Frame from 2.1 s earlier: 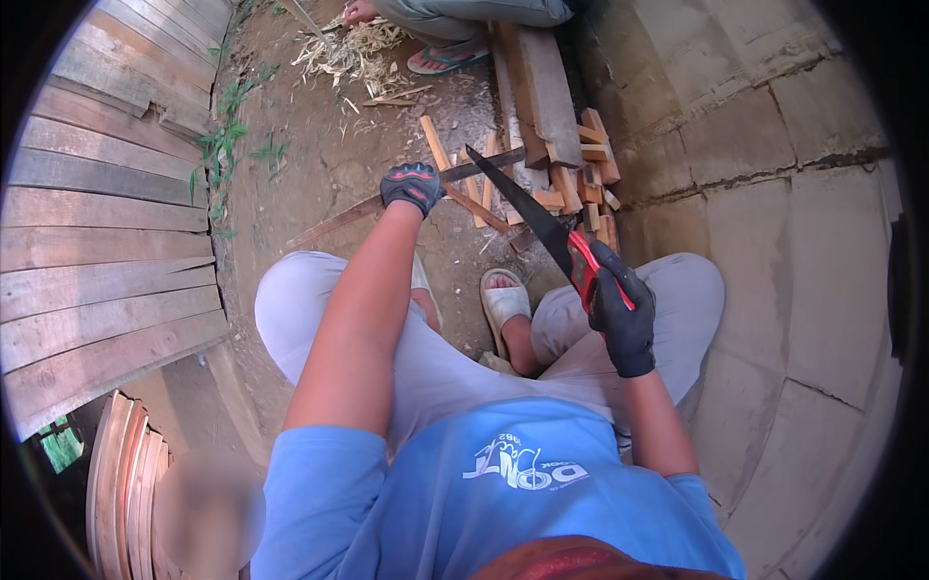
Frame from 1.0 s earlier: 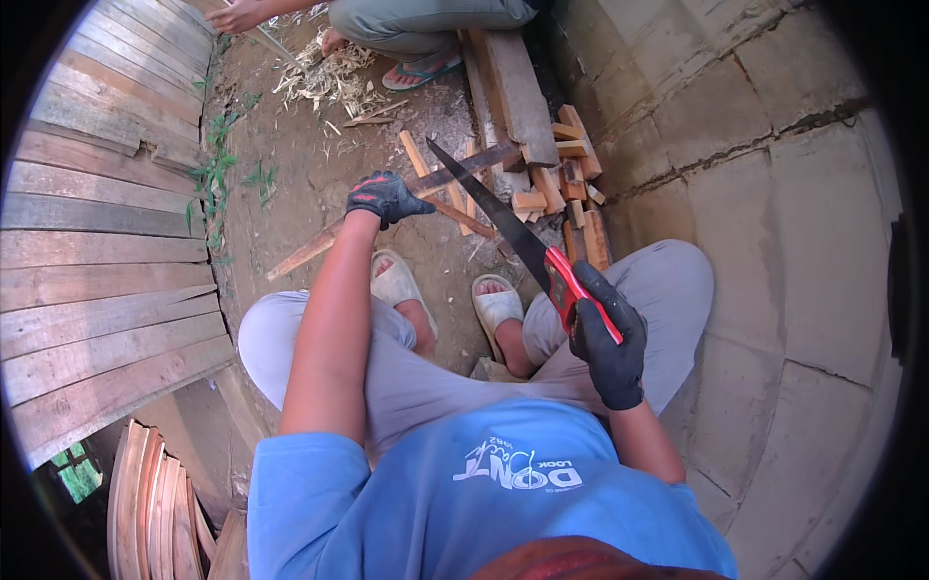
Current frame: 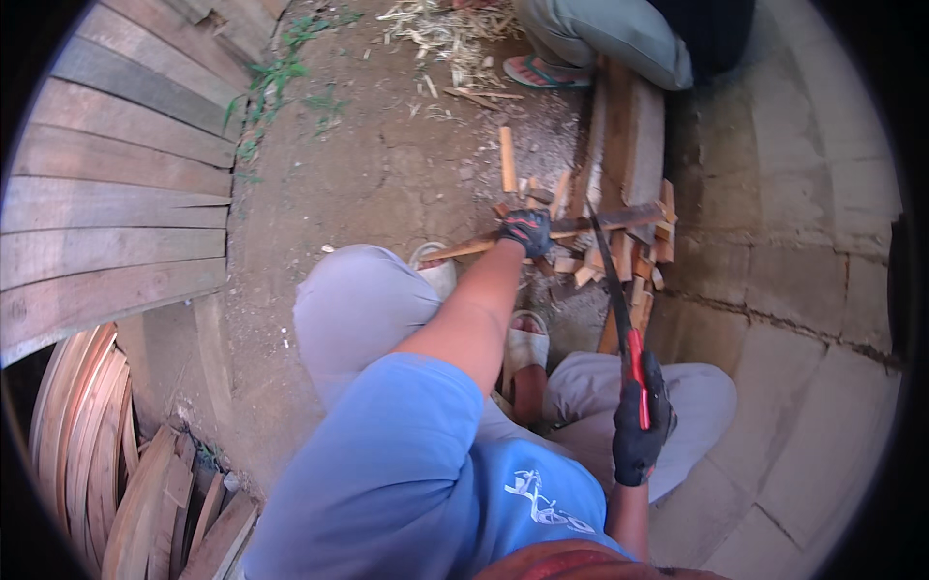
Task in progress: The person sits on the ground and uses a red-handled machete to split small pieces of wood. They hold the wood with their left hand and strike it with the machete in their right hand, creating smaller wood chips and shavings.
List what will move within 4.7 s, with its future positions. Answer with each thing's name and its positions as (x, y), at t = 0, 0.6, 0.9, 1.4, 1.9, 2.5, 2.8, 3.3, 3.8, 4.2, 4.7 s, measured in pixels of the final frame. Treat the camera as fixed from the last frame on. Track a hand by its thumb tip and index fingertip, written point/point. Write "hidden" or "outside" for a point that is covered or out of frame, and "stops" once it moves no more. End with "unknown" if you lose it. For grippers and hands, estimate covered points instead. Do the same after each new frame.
red-handled hand saw: (623, 316) (630, 302) (628, 297) (605, 221) (623, 292) (606, 218) (623, 320) (619, 322) (611, 264) (605, 213) (611, 251)
long tapered wooden slat: (534, 232) (554, 218) (554, 220) (556, 230) stops
left hand: (547, 237)/(540, 222) (558, 217)/(556, 211) (557, 216)/(556, 212) (560, 222)/(558, 222) (557, 227)/(555, 221) (560, 232)/(558, 228) stops
right hand: (635, 386)/(646, 360) (639, 380)/(656, 350) (646, 369)/(659, 337) (616, 262)/(621, 236) (632, 355)/(645, 322) (612, 261)/(620, 244) (625, 386)/(637, 358) (619, 397)/(633, 368) (618, 324)/(628, 298) (609, 249)/(613, 229) (618, 303)/(628, 277)

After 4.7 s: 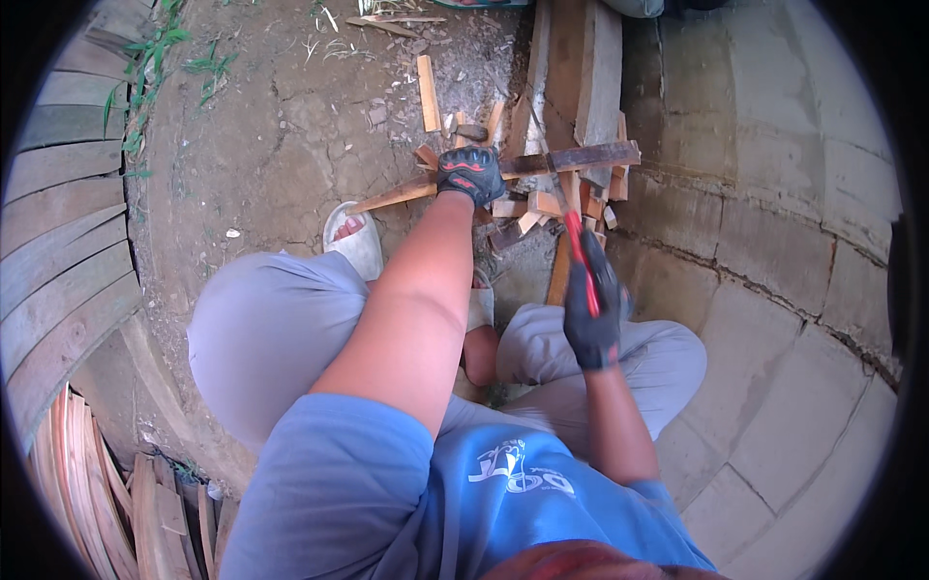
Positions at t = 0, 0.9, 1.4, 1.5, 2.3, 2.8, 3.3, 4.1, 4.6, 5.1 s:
red-handled hand saw: (565, 206) (564, 206) (554, 166) (561, 197) (573, 248) (509, 211) (592, 275) (567, 262) (561, 261) (560, 287)
long tapered wooden slat: (488, 173) (484, 171) (488, 174) (487, 173) (485, 173) (485, 176) (479, 176) (449, 164) (461, 159) (464, 159)
left hand: (494, 174)/(487, 165) (490, 176)/(484, 165) (492, 179)/(487, 171) (492, 179)/(485, 170) (491, 177)/(484, 168) (494, 174)/(487, 170) (497, 197)/(476, 182) (465, 174)/(446, 154) (484, 181)/(478, 150) (482, 161)/(475, 149)
right hand: (578, 270)/(587, 237) (583, 271)/(588, 240) (570, 228)/(578, 198) (580, 263)/(588, 231) (587, 323)/(598, 288) (567, 239)/(568, 214) (611, 356)/(625, 323) (567, 343)/(590, 304) (566, 340)/(583, 302) (563, 372)/(588, 331)

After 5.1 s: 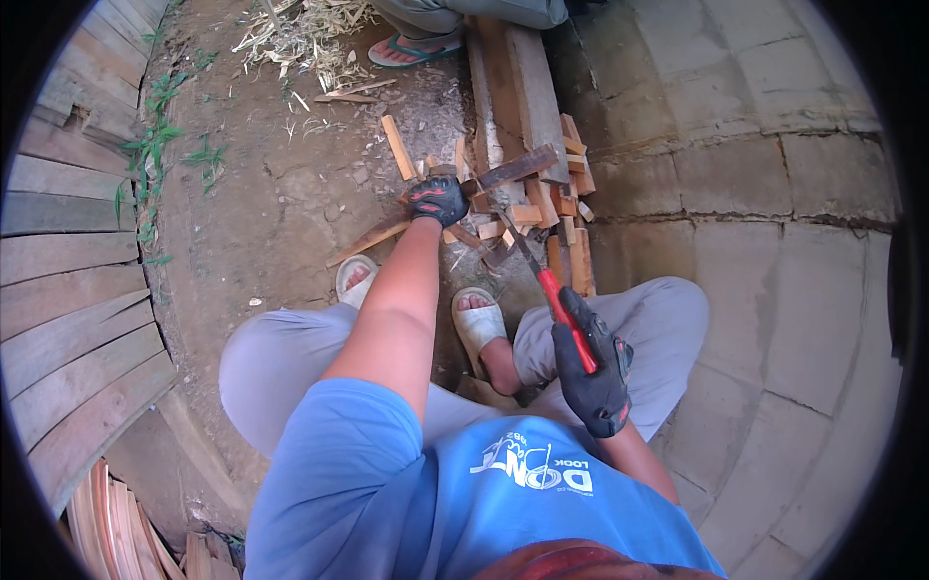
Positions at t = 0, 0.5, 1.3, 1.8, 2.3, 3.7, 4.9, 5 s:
red-handled hand saw: (534, 264) (508, 236) (480, 194) (514, 269) (532, 279) (468, 171) (526, 248) (528, 259)
right hand: (561, 337)/(570, 294) (526, 293)/(526, 256) (499, 239)/(504, 207) (536, 339)/(536, 298) (567, 352)/(567, 312) (479, 210)/(479, 182) (561, 318)/(565, 282) (561, 330)/(564, 294)

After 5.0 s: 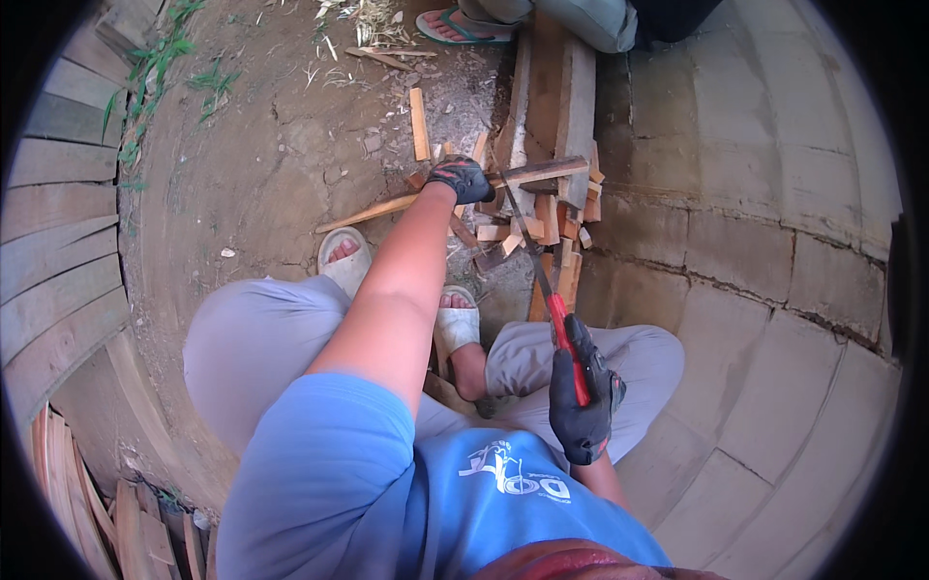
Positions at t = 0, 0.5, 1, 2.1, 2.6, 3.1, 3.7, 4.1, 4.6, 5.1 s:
red-handled hand saw: (544, 283) (537, 308) (515, 234) (518, 217) (524, 247) (536, 299) (565, 266) (565, 205) (497, 139) (502, 165)
right hand: (561, 361)/(572, 327) (543, 378)/(553, 342) (523, 287)/(527, 255) (535, 274)/(541, 244) (535, 311)/(544, 278) (551, 377)/(562, 343) (608, 336)/(614, 302) (598, 292)/(609, 249) (521, 163)/(526, 144) (521, 209)/(527, 186)

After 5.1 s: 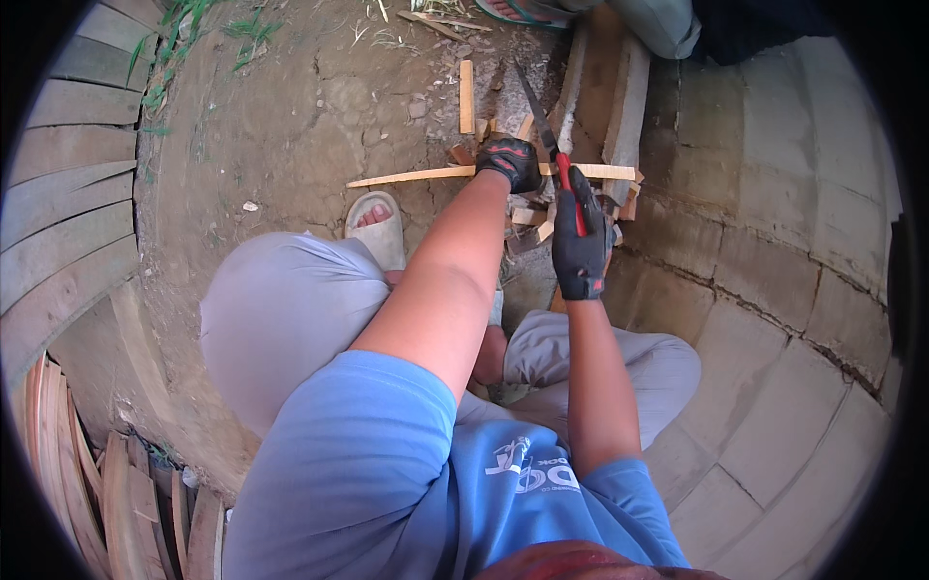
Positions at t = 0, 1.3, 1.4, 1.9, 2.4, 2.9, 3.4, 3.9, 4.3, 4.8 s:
red-handled hand saw: (553, 149) (621, 276) (616, 284) (606, 197) (547, 137) (588, 288) (566, 305) (593, 324) (574, 191) (576, 230)
right hand: (567, 196)/(575, 175) (640, 353)/(650, 319) (646, 357)/(653, 324) (625, 287)/(642, 242) (566, 174)/(573, 156) (601, 355)/(608, 326) (579, 381)/(586, 350) (599, 408)/(607, 372) (582, 249)/(592, 221) (589, 298)/(599, 266)

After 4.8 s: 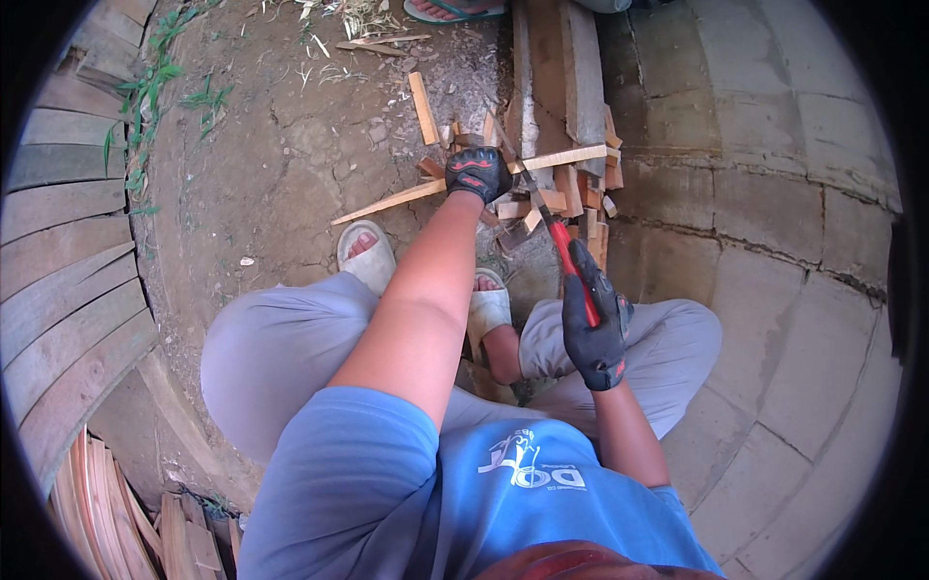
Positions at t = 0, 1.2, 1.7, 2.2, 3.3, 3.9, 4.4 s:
red-handled hand saw: (547, 216) (536, 193) (515, 154) (581, 277) (530, 171) (552, 196) (541, 184)
right hand: (577, 283)/(580, 248) (563, 249)/(563, 218) (534, 195)/(534, 166) (611, 348)/(613, 313) (540, 221)/(544, 188) (557, 259)/(559, 234) (554, 238)/(561, 201)

